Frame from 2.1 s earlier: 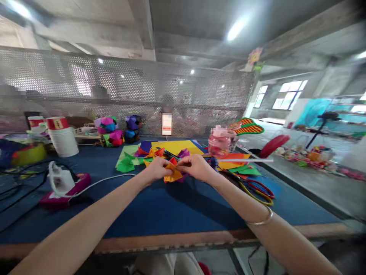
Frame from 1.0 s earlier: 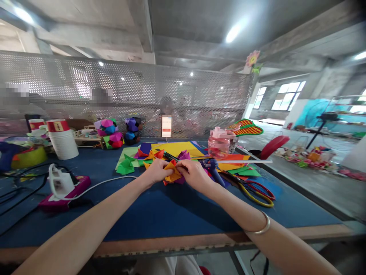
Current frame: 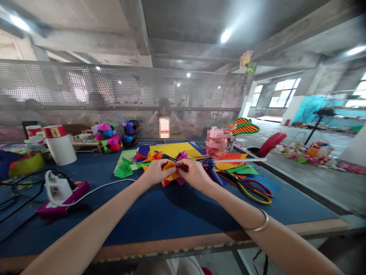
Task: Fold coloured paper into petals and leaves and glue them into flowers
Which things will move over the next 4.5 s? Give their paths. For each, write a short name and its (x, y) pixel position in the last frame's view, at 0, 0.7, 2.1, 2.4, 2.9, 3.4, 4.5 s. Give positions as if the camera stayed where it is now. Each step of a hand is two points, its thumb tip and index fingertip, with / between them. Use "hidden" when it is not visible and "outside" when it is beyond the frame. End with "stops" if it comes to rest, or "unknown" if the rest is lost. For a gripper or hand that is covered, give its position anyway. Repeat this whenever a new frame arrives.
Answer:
yellow-orange folded paper petal: (170, 170) (163, 159) (173, 170) (172, 170) (174, 174) (173, 179) (128, 168)
left hand: (176, 170)/(176, 170) (170, 161)/(168, 158) (175, 165)/(176, 160) (174, 165)/(174, 166) (173, 167)/(174, 168) (171, 171)/(174, 173) (124, 164)/(130, 162)

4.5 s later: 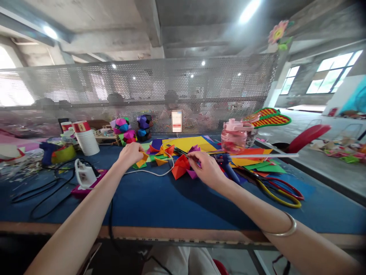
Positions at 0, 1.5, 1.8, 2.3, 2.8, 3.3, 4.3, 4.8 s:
green folded paper leaf: hidden (150, 146) (155, 148) (161, 157) stops
left hand: (139, 156)/(143, 155) (145, 141)/(146, 144) (152, 145)/(153, 146) (167, 152)/(170, 152) (178, 158)/(176, 163) (195, 179)/(193, 186) (197, 184)/(180, 190) (178, 248)/(185, 256)
right hand: (191, 160)/(187, 157) (195, 160)/(189, 159) (197, 159)/(190, 157) (205, 147)/(199, 145) (202, 147)/(200, 152) (198, 151)/(196, 156) (191, 161)/(188, 163) (192, 162)/(189, 166)

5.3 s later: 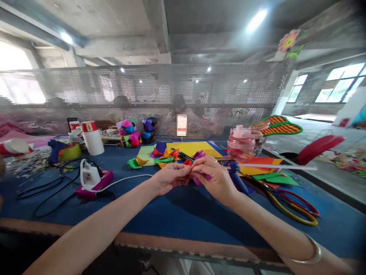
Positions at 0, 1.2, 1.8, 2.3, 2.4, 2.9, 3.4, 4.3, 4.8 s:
green paper sheet: (274, 177) (274, 177) (274, 177) (274, 177) (274, 177) (279, 179) (283, 181) (264, 168) (255, 170)
left hand: (193, 168)/(192, 173) (195, 173)/(189, 179) (195, 205)/(187, 207) (187, 169)/(178, 183) (188, 168)/(180, 182) (192, 174)/(184, 188) (193, 176)/(185, 190) (195, 181)/(187, 193) (196, 183)/(188, 195)
right hand: (192, 171)/(190, 174) (190, 175)/(191, 171) (199, 171)/(188, 173) (251, 214)/(245, 213) (281, 200)/(277, 201) (278, 174)/(272, 174) (313, 189)/(305, 190) (288, 168)/(276, 164) (268, 176)/(252, 167)

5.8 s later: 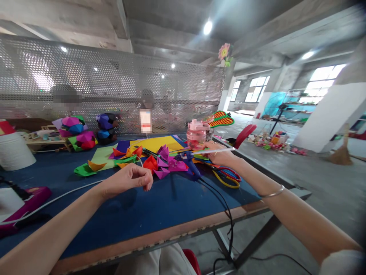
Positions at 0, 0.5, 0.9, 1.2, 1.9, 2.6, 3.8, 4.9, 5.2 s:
red folded paper petal: (151, 162) (151, 162) (151, 162) (151, 162) (151, 162) (151, 162) (121, 149) (136, 162) (132, 159)
orange-red folded paper petal: (145, 174) (145, 174) (145, 174) (145, 174) (145, 174) (145, 174) (145, 164) (138, 173) (139, 165)
left hand: (153, 179)/(146, 191) (152, 179)/(146, 191) (153, 180)/(146, 191) (153, 180)/(146, 191) (153, 181)/(146, 192) (140, 155)/(139, 160) (122, 151)/(129, 144) (141, 166)/(142, 163) (135, 161)/(138, 156)

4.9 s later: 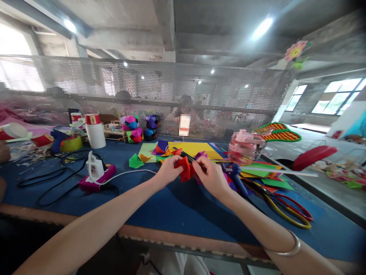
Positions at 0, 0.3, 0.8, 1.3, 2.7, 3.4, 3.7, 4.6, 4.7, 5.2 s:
red folded paper petal: (182, 163) (178, 160) (188, 185) (175, 160) (169, 153) (177, 162) (191, 166) (193, 163) (193, 163) (191, 165)
orange-red folded paper petal: (185, 174) (185, 166) (193, 196) (180, 175) (167, 181) (167, 181) (167, 181) (168, 181) (169, 180) (174, 162)
purple folded paper petal: (198, 179) (198, 179) (198, 179) (192, 173) (189, 180) stops
left hand: (184, 168)/(186, 165) (178, 162)/(181, 157) (186, 185)/(193, 186) (176, 168)/(180, 167) (170, 156)/(173, 155) (176, 164)/(178, 164) (187, 167)/(187, 165) (168, 182)/(169, 180) (171, 179)/(170, 176) (176, 164)/(173, 162)
right hand: (194, 163)/(196, 170) (200, 157)/(198, 163) (206, 153)/(201, 159) (187, 183)/(185, 173) (183, 176)/(183, 162) (184, 168)/(182, 165) (192, 166)/(188, 162) (197, 163)/(192, 158) (197, 163)/(193, 157) (195, 164)/(190, 158)

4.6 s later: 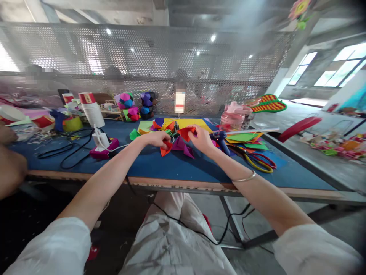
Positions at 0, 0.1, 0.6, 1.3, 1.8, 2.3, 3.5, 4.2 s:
red folded paper petal: (186, 133) (187, 133) (185, 135) (187, 131) (186, 132) (183, 139) (177, 139) (178, 140)
orange-red folded paper petal: (166, 148) (167, 147) (170, 133) (166, 124) (169, 128) (176, 152) stops
left hand: (166, 149)/(166, 148) (168, 146)/(167, 145) (172, 134)/(169, 133) (169, 124)/(168, 127) (170, 128)/(167, 134) (176, 145)/(172, 148) (169, 134)/(172, 132) (163, 124)/(164, 121)
right hand: (190, 133)/(186, 129) (190, 132)/(186, 128) (188, 133)/(183, 129) (191, 132)/(186, 127) (190, 134)/(188, 134) (187, 138)/(182, 136) (181, 143)/(176, 147) (181, 144)/(176, 149)

